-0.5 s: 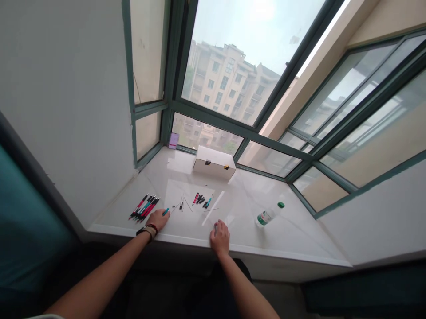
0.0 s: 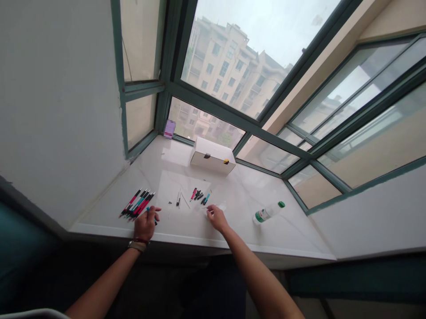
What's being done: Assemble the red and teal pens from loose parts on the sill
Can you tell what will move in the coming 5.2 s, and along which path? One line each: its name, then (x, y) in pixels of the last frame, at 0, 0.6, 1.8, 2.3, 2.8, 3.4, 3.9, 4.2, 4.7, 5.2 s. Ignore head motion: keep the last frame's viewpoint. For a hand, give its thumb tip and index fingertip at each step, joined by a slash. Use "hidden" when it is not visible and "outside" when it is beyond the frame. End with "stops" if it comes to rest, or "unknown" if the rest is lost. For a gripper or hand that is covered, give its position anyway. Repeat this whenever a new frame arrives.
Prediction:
teal pen barrel: (150, 215) (159, 215) (165, 217) (165, 218) (163, 211) (164, 210) (168, 211) stops
left hand: (154, 207)/(159, 214) (163, 214)/(165, 216) (171, 217)/(169, 214) (169, 217)/(168, 214) (167, 215)/(166, 213) (167, 214)/(167, 213) stops
right hand: (209, 212)/(206, 210) (204, 201)/(204, 197) (204, 200)/(202, 201) (208, 195)/(208, 198) (191, 202)/(191, 202) (190, 209)/(191, 209) (201, 192)/(200, 196) (201, 189)/(200, 190) (197, 191)/(199, 189) (195, 190)/(198, 187)

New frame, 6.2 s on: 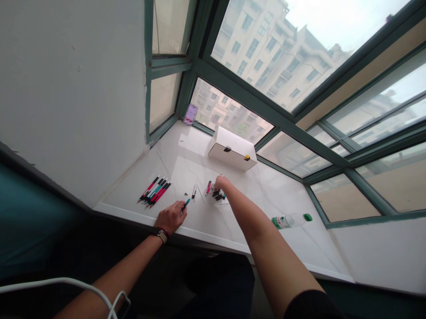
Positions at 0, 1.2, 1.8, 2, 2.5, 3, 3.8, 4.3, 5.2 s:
right hand: (214, 189)/(215, 183) (211, 187)/(213, 186) (190, 197)/(193, 196) (190, 199)/(193, 197) (211, 197)/(210, 195) (202, 202)/(203, 192) (187, 204)/(178, 194) (210, 205)/(208, 202) (216, 221)/(212, 219)

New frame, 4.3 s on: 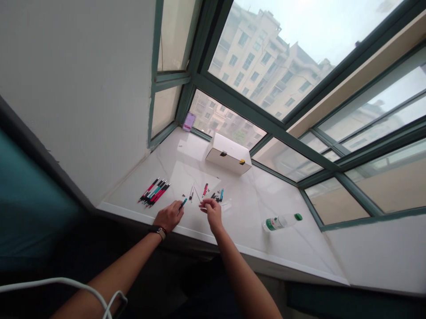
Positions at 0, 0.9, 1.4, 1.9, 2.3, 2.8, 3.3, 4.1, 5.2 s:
thin ink refill: hidden hidden hidden hidden hidden (224, 206) (207, 208) (194, 203) (189, 202)
right hand: (206, 204)/(204, 202) (212, 221)/(208, 219) (211, 220)/(208, 219) (211, 220)/(208, 220) (221, 212)/(220, 208) (225, 210)/(223, 210) (210, 211)/(207, 209) (196, 200)/(192, 200) (187, 198)/(185, 199)

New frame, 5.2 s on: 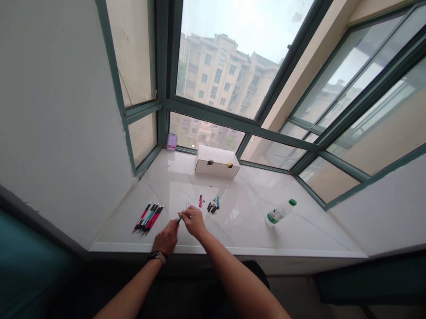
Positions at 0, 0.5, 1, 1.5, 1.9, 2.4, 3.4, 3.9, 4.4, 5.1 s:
right hand: (180, 215)/(178, 216) (187, 232)/(188, 226) (201, 239)/(200, 240) (201, 239)/(200, 239) (202, 235)/(201, 236) (215, 214)/(216, 213) (186, 201)/(186, 201) (182, 205)/(180, 203) (183, 206)/(181, 204) (206, 212)/(205, 210)

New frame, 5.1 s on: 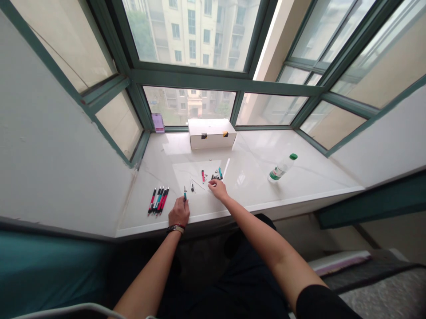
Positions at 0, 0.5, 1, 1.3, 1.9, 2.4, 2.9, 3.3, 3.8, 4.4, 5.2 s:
black pen end piece: hidden hidden (213, 179) (213, 179) (213, 179) (212, 180) (189, 181) (188, 187) stops
right hand: (209, 184)/(209, 183) (211, 191)/(209, 191) (212, 191)/(210, 192) (212, 190)/(210, 190) (221, 180)/(218, 182) (216, 183)/(213, 183) (192, 180)/(189, 181) (190, 183)/(188, 185) (189, 185)/(186, 187) (186, 192)/(184, 192) (184, 189)/(193, 189)

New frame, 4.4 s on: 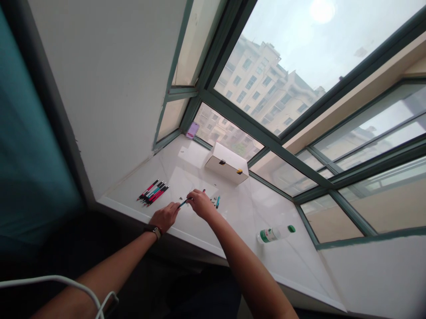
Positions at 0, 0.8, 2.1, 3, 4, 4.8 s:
teal pen barrel: (182, 204) (186, 204) (188, 207) (189, 210) (190, 212) (185, 217)
black pen end piece: (188, 200) (191, 201) (196, 204) (197, 210) hidden hidden
right hand: (188, 201)/(187, 200) (188, 198)/(193, 202) (193, 206)/(195, 203) (194, 212)/(195, 211) (197, 218)/(196, 219) (189, 220)/(187, 222)

